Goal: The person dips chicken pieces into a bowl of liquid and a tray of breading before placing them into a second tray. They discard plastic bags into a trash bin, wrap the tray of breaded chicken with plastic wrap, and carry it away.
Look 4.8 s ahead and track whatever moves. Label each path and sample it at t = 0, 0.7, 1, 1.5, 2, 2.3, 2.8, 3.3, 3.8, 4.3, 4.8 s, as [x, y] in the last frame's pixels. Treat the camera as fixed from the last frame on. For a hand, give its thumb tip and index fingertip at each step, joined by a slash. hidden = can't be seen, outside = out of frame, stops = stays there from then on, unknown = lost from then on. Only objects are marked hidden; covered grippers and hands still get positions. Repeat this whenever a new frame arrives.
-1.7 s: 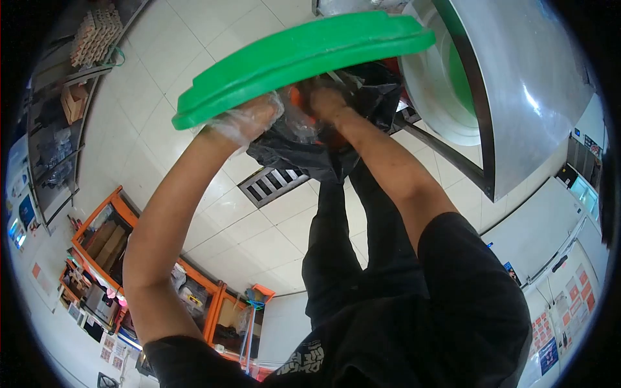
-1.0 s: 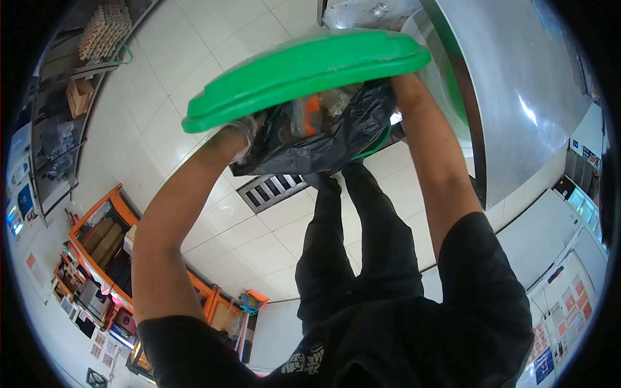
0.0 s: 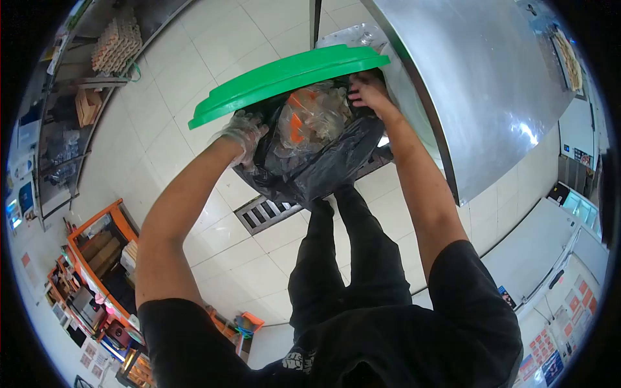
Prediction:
green trash bin lid: [289, 78] [297, 103] [319, 118] [368, 157] [368, 157] [368, 157] [368, 157] [368, 157] [368, 157] [368, 157] [309, 126]
black trash bag liner: [310, 160] [322, 175] [383, 190] stops
clear disposable glove: hidden hidden hidden hidden hidden hidden hidden hidden [595, 184] [547, 216] [431, 230]
left hand: [250, 162]/[264, 125] [279, 141]/[279, 141] [294, 155]/[297, 157] [601, 188]/[590, 173] unknown
right hand: [352, 77]/[351, 78] [344, 179]/[345, 160] [401, 245]/[398, 224] [552, 248]/[550, 236] [594, 187]/[596, 183] [596, 175]/[597, 174] unknown

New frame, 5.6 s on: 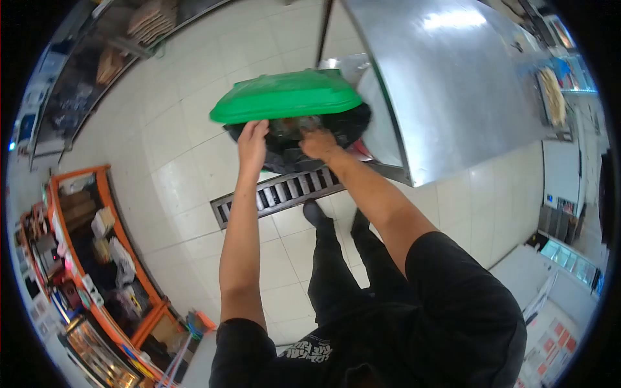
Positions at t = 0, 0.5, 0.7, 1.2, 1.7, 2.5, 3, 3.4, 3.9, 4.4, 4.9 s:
green trash bin lid: [286, 96] [263, 123] stops
metal tray of breaded chicken: [551, 97] [551, 97] [551, 97] [551, 97] [550, 99] [571, 218] [549, 293] [519, 333] [498, 350] [491, 347] [494, 353]
left hand: [263, 122]/[267, 120] [397, 163]/[393, 161] [511, 171]/[509, 164] [558, 91]/[550, 89] [542, 55]/[535, 69] [580, 175]/[571, 180] [566, 272]/[556, 275] [535, 323]/[527, 324] [515, 340]/[507, 339] [507, 349]/[501, 346] [501, 345]/[499, 344]
right hand: [300, 144]/[303, 134] [462, 242]/[461, 239] [494, 240]/[491, 243] [554, 155]/[553, 151] [552, 121]/[550, 122] [564, 237]/[564, 234] [539, 307]/[538, 306] [511, 343]/[510, 343] [487, 360]/[486, 359] outside outside

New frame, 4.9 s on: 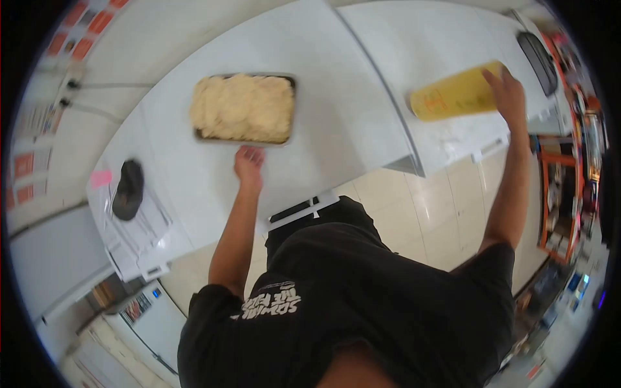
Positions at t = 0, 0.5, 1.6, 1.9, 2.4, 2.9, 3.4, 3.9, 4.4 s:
metal tray of breaded chicken: [244, 109] [244, 107] [235, 130] stops
yellow roll of plastic wrap: [458, 93] [356, 135] [273, 191] [266, 194] [262, 180] [273, 181] [266, 191] stops
left hand: [241, 148]/[246, 145] [193, 135]/[197, 132] [205, 229]/[205, 227] [228, 228]/[227, 220] [233, 222]/[230, 219] [234, 229]/[233, 219] [218, 238]/[219, 238] stops
right hand: [490, 79]/[488, 70] [421, 112]/[415, 119] [298, 160]/[300, 165] [246, 202]/[238, 189] [248, 207]/[248, 200] [271, 177]/[266, 173] [262, 183]/[270, 175] [286, 165]/[290, 154] [286, 174]/[272, 162]

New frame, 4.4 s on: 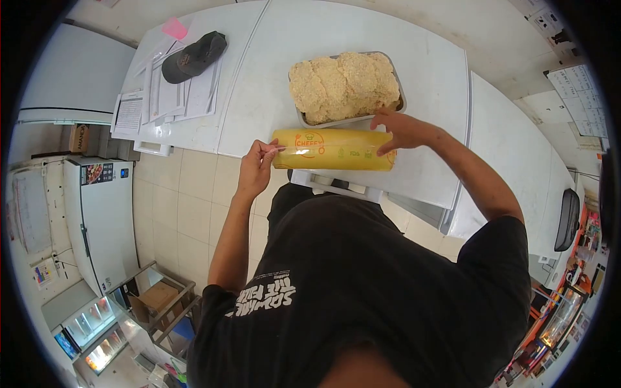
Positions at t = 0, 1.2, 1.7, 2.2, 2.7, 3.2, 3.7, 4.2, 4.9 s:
metal tray of breaded chicken: [345, 88] [345, 88] [345, 88] [345, 88] [349, 82] [347, 83] [351, 83] [358, 21] [343, 126]
yellow roll of plastic wrap: [334, 149] [312, 135] stops
left hand: [273, 149]/[273, 151] [180, 125]/[179, 124] outside [315, 34]/[319, 40] [322, 38]/[327, 55] [321, 42]/[326, 60] [320, 34]/[323, 55] outside [309, 81]/[316, 96]
right hand: [381, 149]/[376, 132] [397, 26]/[386, 29] outside [347, 38]/[353, 42] [339, 41]/[344, 51] [397, 51]/[400, 73] [411, 87]/[403, 89] [459, 43]/[447, 41] [401, 129]/[392, 130]

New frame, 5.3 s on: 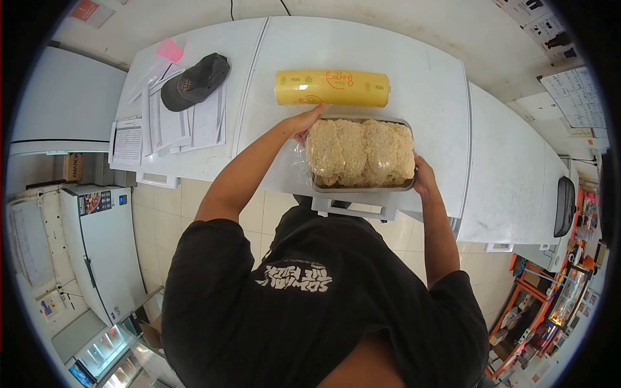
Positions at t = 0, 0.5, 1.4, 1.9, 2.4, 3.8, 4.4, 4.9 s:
yellow roll of plastic wrap: [332, 88] [332, 88] [326, 84] [325, 84] [328, 84] [385, 236] [376, 231] [395, 209]
left hand: [327, 104]/[328, 120] [281, 129]/[274, 128] [286, 172]/[283, 180] [318, 174]/[314, 182] [299, 117]/[265, 114] [306, 132]/[303, 139] [301, 138]/[317, 134] [301, 143]/[317, 142]
right hand: [414, 151]/[406, 151] [420, 131]/[419, 142] [380, 67]/[373, 72] [380, 66]/[373, 73] [383, 66]/[378, 68] [421, 201]/[410, 204] [416, 200]/[405, 206] [417, 154]/[408, 160]

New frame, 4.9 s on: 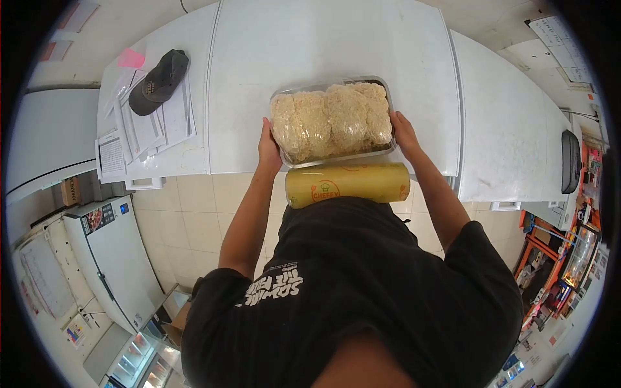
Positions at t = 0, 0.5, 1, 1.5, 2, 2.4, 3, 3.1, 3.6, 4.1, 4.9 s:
metal tray of breaded chicken: [332, 122] [352, 75] [334, 146] [323, 146] [325, 114] stops
yellow roll of plastic wrap: [347, 184] [347, 184] [347, 184] [347, 184] [347, 184] [348, 31] [371, 15] [392, 16] [383, 169] [376, 164] [376, 164]
left hand: [265, 120]/[283, 115] [233, 50]/[268, 43] [243, 145]/[273, 132] [251, 138]/[279, 132] [259, 99]/[274, 99] [269, 70]/[272, 78] [310, 5]/[297, 15] [320, 15]/[314, 8] [332, 172]/[336, 160] [301, 161]/[292, 163] [252, 92]/[281, 105]
right hand: [396, 111]/[388, 119] [448, 92]/[434, 82] [417, 137]/[404, 134] [387, 144]/[377, 145] [386, 104]/[383, 110] [386, 33]/[381, 45] [419, 33]/[407, 36] [438, 43]/[424, 43] [433, 147]/[423, 154] [408, 126]/[421, 124] [385, 99]/[373, 100]

